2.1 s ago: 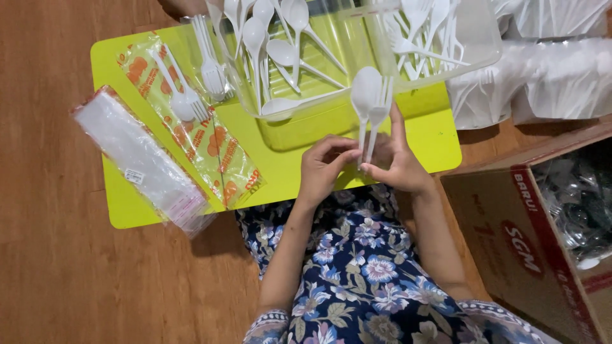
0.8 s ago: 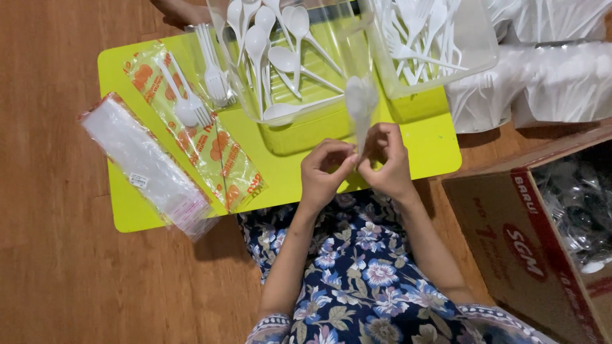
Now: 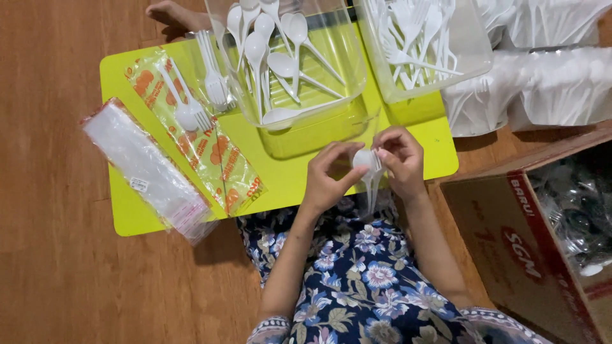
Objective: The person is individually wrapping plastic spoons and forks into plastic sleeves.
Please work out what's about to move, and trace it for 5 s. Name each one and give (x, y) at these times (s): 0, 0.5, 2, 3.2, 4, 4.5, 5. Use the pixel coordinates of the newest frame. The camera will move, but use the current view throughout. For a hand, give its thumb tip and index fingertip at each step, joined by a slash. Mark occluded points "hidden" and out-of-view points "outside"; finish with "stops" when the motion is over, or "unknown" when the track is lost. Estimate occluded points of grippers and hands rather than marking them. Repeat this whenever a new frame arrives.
spoon and fork set in clear sleeve: (369, 176) (357, 179) (312, 211) (169, 124) (129, 132) stops
clear plastic sleeve: hidden hidden hidden hidden hidden (135, 206) (161, 240)
left hand: (369, 170)/(362, 145) (345, 152)/(328, 143) (307, 213)/(307, 183) (185, 133)/(170, 123) (166, 245)/(178, 221) (196, 229)/(188, 217) (184, 216)/(179, 211)
right hand: (378, 150)/(380, 144) (371, 150)/(367, 147) (341, 191)/(340, 143) (332, 174)/(328, 148) (207, 244)/(181, 234) (187, 247)/(189, 248) (217, 281)/(214, 285)

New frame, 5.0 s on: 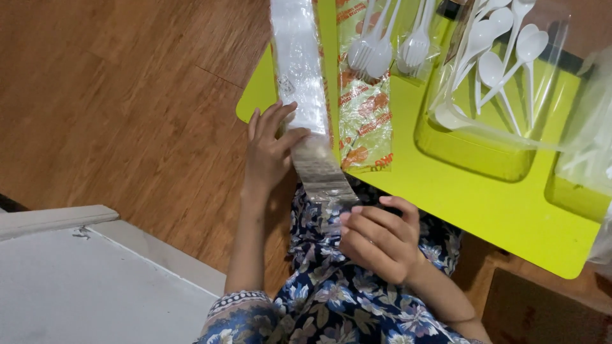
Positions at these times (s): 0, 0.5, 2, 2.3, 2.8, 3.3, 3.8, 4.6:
clear plastic sleeve: (316, 158) (311, 163) (324, 166) (325, 167) (337, 189) (444, 238) (441, 186) (525, 210)
left hand: (303, 141)/(306, 135) (306, 141)/(313, 116) (303, 139)/(310, 139) (306, 133)/(308, 131) (304, 143)/(299, 132) (298, 164)/(297, 131) (294, 138)/(294, 136) (487, 219)/(501, 174)
right hand: (341, 228)/(341, 230) (337, 228)/(337, 231) (351, 224)/(345, 220) (352, 238)/(343, 219) (355, 236)/(357, 234) (510, 206)/(526, 209) (492, 175)/(500, 173) (576, 187)/(589, 181)

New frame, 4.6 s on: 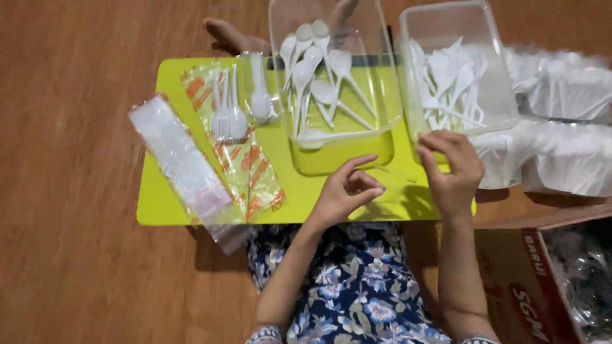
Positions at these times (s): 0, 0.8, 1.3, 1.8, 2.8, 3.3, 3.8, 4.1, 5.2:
clear plastic sleeve: (397, 177) (378, 196) (376, 195) (377, 194) (386, 206) (387, 209) (383, 209) (378, 208) (374, 210)
white plastic fork: hidden hidden hidden hidden (515, 120) (434, 170) (418, 170) (401, 183) (384, 189)
left hand: (381, 196)/(375, 157) (371, 183)/(373, 177) (370, 183)/(372, 176) (372, 185)/(368, 179) (382, 194)/(383, 190) (385, 200)/(386, 194) (383, 196)/(383, 192) (380, 194)/(378, 188) (377, 191)/(376, 182)
right hand: (417, 145)/(421, 137) (444, 92)/(448, 81) (436, 91)/(453, 82) (435, 88)/(443, 90) (506, 120)/(501, 110) (450, 166)/(450, 158) (421, 171)/(416, 162) (415, 171)/(402, 165) (346, 74)/(349, 65)

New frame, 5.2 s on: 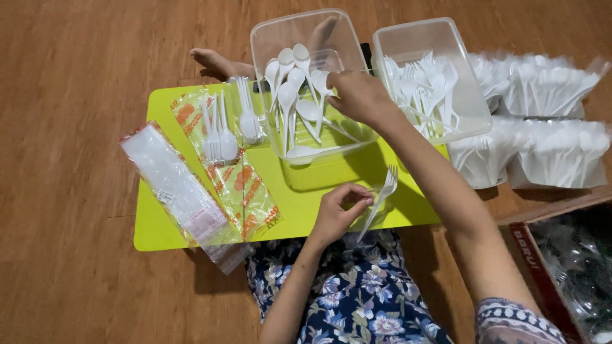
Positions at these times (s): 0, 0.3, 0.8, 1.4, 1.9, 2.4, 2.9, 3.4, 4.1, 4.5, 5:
clear plastic sleeve: (371, 222) (371, 224) (371, 223) (370, 223) (369, 228) (371, 226) (373, 233) (367, 233) (367, 231) (372, 227) (370, 225)
white plastic fork: (379, 201) (379, 202) (380, 203) (380, 203) (377, 218) (379, 214) (377, 229) (375, 232) (375, 230) stops
white plastic spoon: (330, 96) (328, 96) (336, 103) (330, 95) (363, 142) (415, 159) (395, 186) (369, 212) (361, 216) (367, 227) (366, 228)
left hand: (373, 203)/(370, 195) (373, 204)/(372, 196) (372, 204)/(372, 195) (374, 205)/(372, 196) (375, 211)/(373, 203) (375, 212)/(373, 204) (377, 214)/(374, 204) (376, 216)/(372, 188) (373, 205)/(367, 177) (371, 206)/(365, 198) (373, 206)/(372, 196)
right hand: (333, 97)/(335, 88) (322, 113)/(322, 79) (327, 114)/(318, 87) (338, 104)/(326, 72) (362, 159)/(356, 139) (408, 167)/(410, 153) (404, 183)/(403, 164) (384, 201)/(386, 178) (379, 197)/(382, 176) (380, 195)/(384, 181) (389, 188)/(392, 165)

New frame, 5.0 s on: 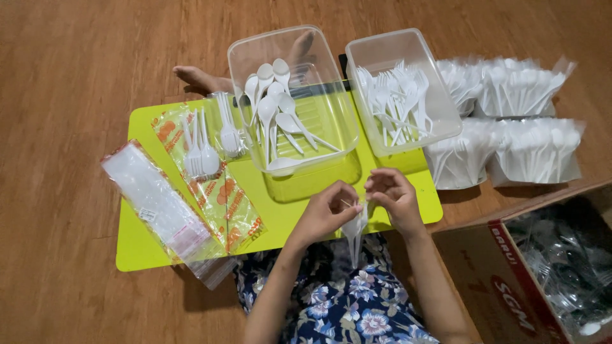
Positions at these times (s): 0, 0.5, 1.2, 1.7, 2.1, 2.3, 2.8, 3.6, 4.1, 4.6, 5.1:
clear plastic sleeve: (355, 231) (349, 193) (330, 166) (376, 179) (372, 173) (390, 187) (393, 176) (391, 173) (359, 213) (365, 230) (364, 228)
white plastic fork: (359, 231) (351, 199) (331, 162) (383, 177) (374, 176) (392, 187) (395, 176) (394, 172) (367, 209) (370, 230) (367, 229)
white plastic spoon: (351, 234) (351, 209) (327, 174) (371, 184) (368, 182) (387, 191) (389, 182) (387, 180) (354, 211) (359, 229) (359, 228)
left hand: (355, 212)/(354, 202) (344, 178)/(340, 154) (319, 141)/(318, 126) (370, 200)/(342, 145) (370, 213)/(364, 199) (377, 210)/(371, 201) (375, 218)/(367, 211) (381, 229)/(365, 229) (365, 201)/(364, 186) (372, 227)/(376, 212) (370, 220)/(372, 205)
right hand: (371, 194)/(373, 171) (391, 181)/(375, 167) (380, 205)/(363, 176) (372, 201)/(372, 196) (376, 202)/(376, 191) (374, 199)/(377, 192) (375, 201)/(379, 191) (378, 201)/(378, 193) (401, 203)/(400, 161) (394, 201)/(387, 196) (383, 195)/(387, 193)

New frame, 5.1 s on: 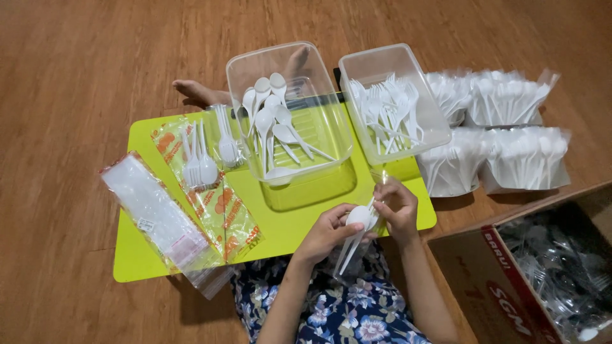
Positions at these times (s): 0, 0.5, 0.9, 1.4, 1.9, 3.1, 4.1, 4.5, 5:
clear plastic sleeve: (357, 234) (355, 232) (353, 233) (351, 237) (349, 245) (347, 236) stops
white plastic fork: (360, 235) (358, 235) (355, 237) (354, 240) (352, 246) (351, 238) stops
left hand: (361, 226)/(363, 212) (358, 227)/(360, 209) (359, 223)/(361, 206) (359, 221)/(362, 205) (359, 222)/(367, 208) (341, 211)/(341, 207) (332, 234)/(333, 214) (338, 235)/(340, 228) (339, 240)/(338, 232)
right hand: (373, 202)/(377, 200) (370, 206)/(375, 200) (370, 205)/(375, 200) (379, 206)/(367, 201) (389, 190)/(380, 194) (359, 208)/(373, 197) (357, 230)/(350, 211) (363, 237)/(355, 225) (347, 217)/(340, 199)

